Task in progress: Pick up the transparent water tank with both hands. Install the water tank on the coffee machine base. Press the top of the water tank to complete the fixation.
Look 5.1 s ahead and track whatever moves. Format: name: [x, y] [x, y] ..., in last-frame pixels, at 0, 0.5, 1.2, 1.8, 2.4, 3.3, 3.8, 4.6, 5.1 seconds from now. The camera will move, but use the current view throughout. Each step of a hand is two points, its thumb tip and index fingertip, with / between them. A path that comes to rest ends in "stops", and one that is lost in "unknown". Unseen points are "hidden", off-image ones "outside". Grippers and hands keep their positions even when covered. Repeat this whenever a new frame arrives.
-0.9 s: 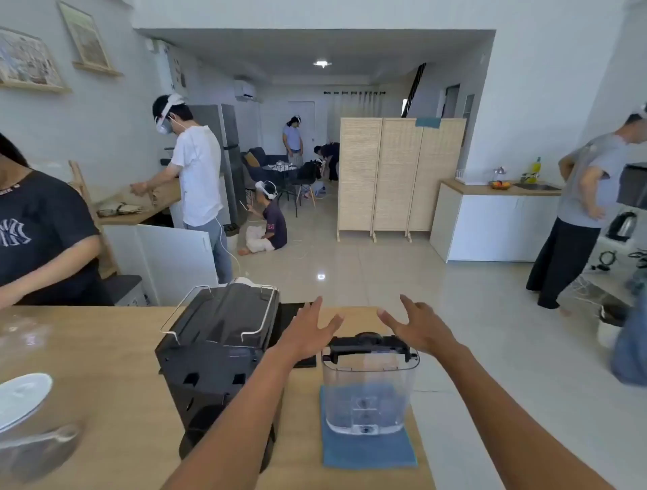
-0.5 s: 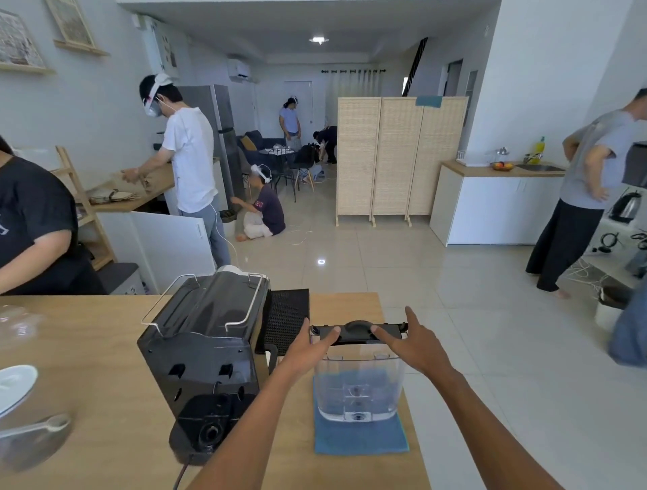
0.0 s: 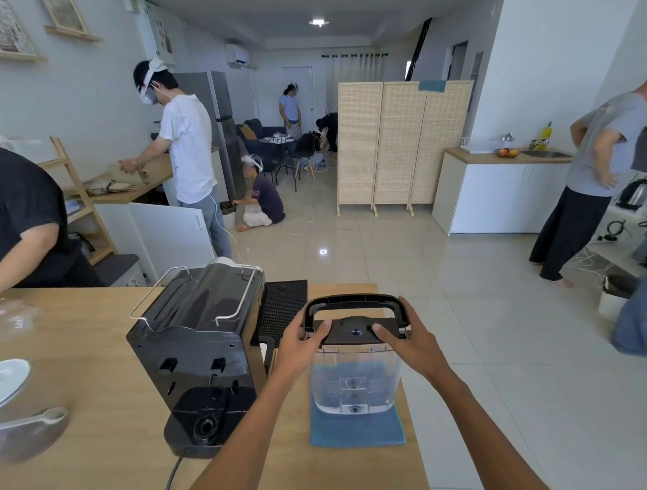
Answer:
transparent water tank with black lid: [354, 367] [356, 365] [357, 368] [355, 366] [350, 363] [178, 390] [149, 387] [160, 393] [156, 396]
left hand: [332, 320]/[321, 303] [325, 305]/[312, 294] [346, 336]/[311, 301] [352, 358]/[331, 314] [338, 356]/[316, 308] [161, 381]/[140, 318] [147, 374]/[120, 316] [152, 384]/[135, 327] [145, 381]/[119, 325]
right hand: [374, 325]/[396, 298] [389, 308]/[403, 291] [377, 338]/[401, 302] [367, 361]/[389, 307] [364, 359]/[385, 300] [190, 386]/[242, 305] [156, 379]/[207, 314] [168, 386]/[218, 327] [169, 387]/[217, 327]

